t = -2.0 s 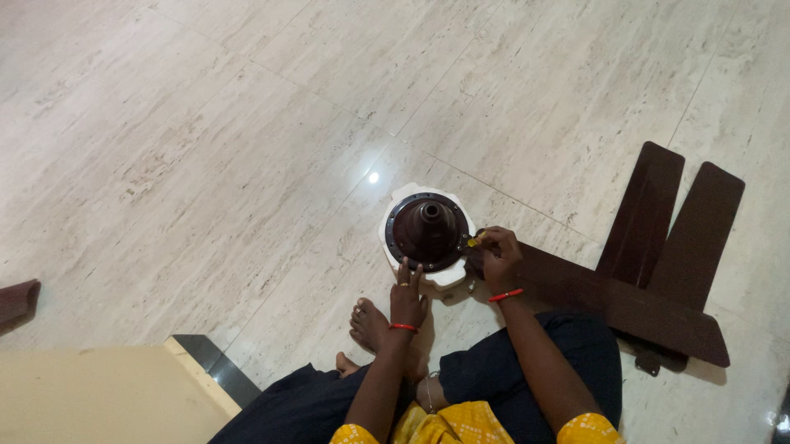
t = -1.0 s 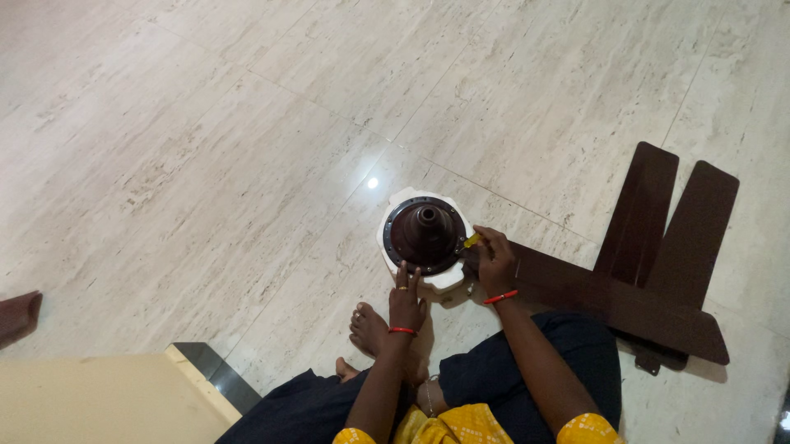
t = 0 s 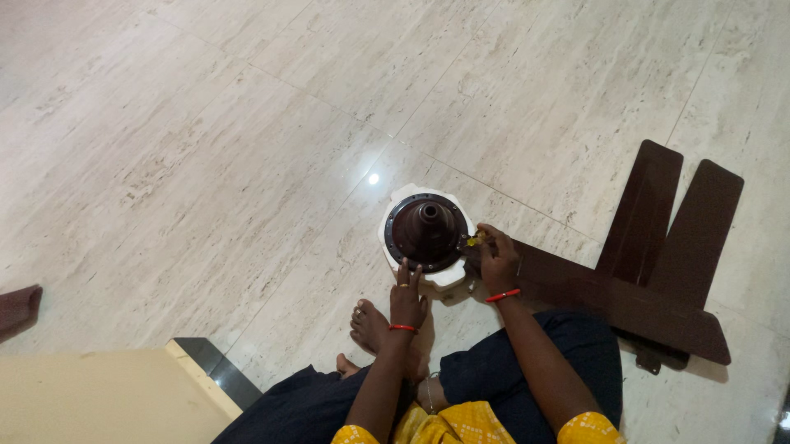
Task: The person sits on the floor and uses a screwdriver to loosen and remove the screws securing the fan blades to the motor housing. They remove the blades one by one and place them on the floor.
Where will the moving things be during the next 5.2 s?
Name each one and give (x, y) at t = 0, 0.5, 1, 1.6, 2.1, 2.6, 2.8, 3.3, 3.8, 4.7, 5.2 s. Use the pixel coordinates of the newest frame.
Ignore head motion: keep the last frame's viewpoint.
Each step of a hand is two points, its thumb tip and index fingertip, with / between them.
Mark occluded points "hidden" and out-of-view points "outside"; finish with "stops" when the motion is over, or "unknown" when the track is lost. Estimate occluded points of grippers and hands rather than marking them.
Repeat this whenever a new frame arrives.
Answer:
yellow-handled screwdriver: (475, 239) (474, 239) (473, 244) (472, 243) (478, 240) (534, 245) (527, 253) (517, 248) (518, 251) (524, 248) (527, 249)
small metal screw: hidden hidden hidden hidden hidden (455, 244) (455, 244) (453, 241) (417, 291) (461, 293) hidden
left hand: (426, 299)/(419, 265) (426, 298)/(419, 264) (425, 298)/(419, 264) (427, 299)/(418, 264) (426, 299)/(418, 265) (425, 285)/(424, 263) (444, 264)/(447, 256) (455, 237)/(449, 237) (419, 290)/(418, 286) (457, 304)/(461, 292) (468, 318)/(464, 317)
right hand: (479, 239)/(482, 227) (477, 241)/(478, 227) (476, 242)/(475, 232) (470, 243)/(474, 232) (480, 240)/(485, 228) (555, 240)/(563, 233) (556, 242)/(559, 235) (539, 234)/(543, 226) (541, 237)/(543, 229) (545, 234)/(549, 227) (549, 234)/(553, 226)

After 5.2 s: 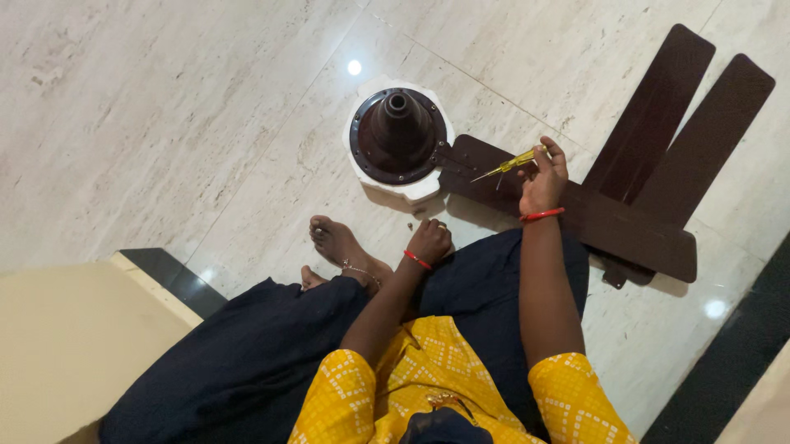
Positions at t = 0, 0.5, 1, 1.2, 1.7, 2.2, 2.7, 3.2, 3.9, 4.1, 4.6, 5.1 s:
yellow-handled screwdriver: (513, 163) (512, 170) (506, 169) (503, 167) (473, 144) (466, 144) (464, 143) (458, 145) (453, 142) (454, 145) (461, 141) (448, 142)
left hand: (445, 234)/(441, 234) (427, 225)/(429, 220) (430, 227)/(431, 224) (426, 226)/(428, 223) (425, 224)/(423, 212) (427, 229)/(420, 206) (426, 237)/(413, 205) (428, 242)/(409, 205) (418, 181)/(359, 147) (417, 183)/(360, 147) (417, 186)/(362, 148) (445, 156)/(437, 121)
right hand: (538, 146)/(544, 137) (533, 151)/(537, 145) (523, 152)/(527, 143) (519, 150)/(524, 140) (486, 147)/(487, 133) (477, 151)/(478, 135) (476, 147)/(475, 133) (467, 149)/(467, 134) (462, 143)/(462, 128) (450, 145)/(458, 132) (465, 138)/(470, 126) (451, 146)/(455, 123)

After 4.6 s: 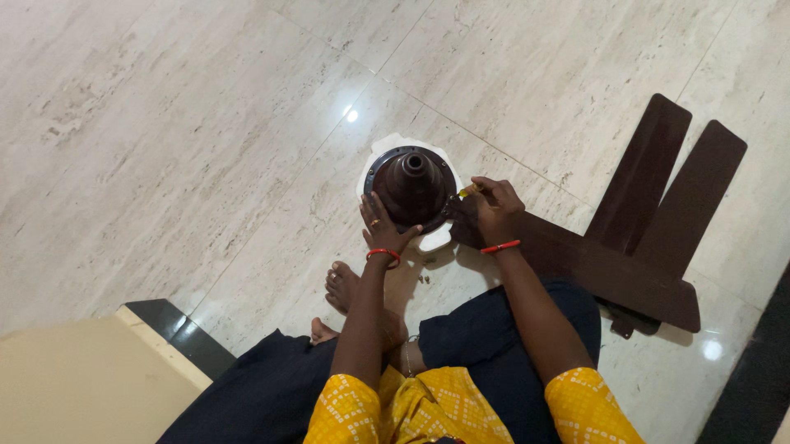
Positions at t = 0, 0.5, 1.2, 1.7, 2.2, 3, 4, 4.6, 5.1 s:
yellow-handled screwdriver: (468, 191) (455, 191) (464, 200) (464, 202) (472, 195) (460, 191) (457, 191) (459, 196) (455, 204)
left hand: (423, 230)/(371, 194) (452, 204)/(445, 172) (469, 197)/(464, 191) (472, 201)/(458, 193) (461, 204)/(471, 188) (452, 196)/(457, 179) (453, 200)/(456, 184) (427, 208)/(418, 159) (422, 202)/(428, 163)
right hand: (471, 188)/(476, 178) (458, 195)/(462, 175) (468, 196)/(476, 173) (464, 199)/(464, 181) (462, 195)/(486, 169) (464, 194)/(477, 175) (464, 196)/(470, 175) (459, 196)/(463, 180) (452, 201)/(454, 190)

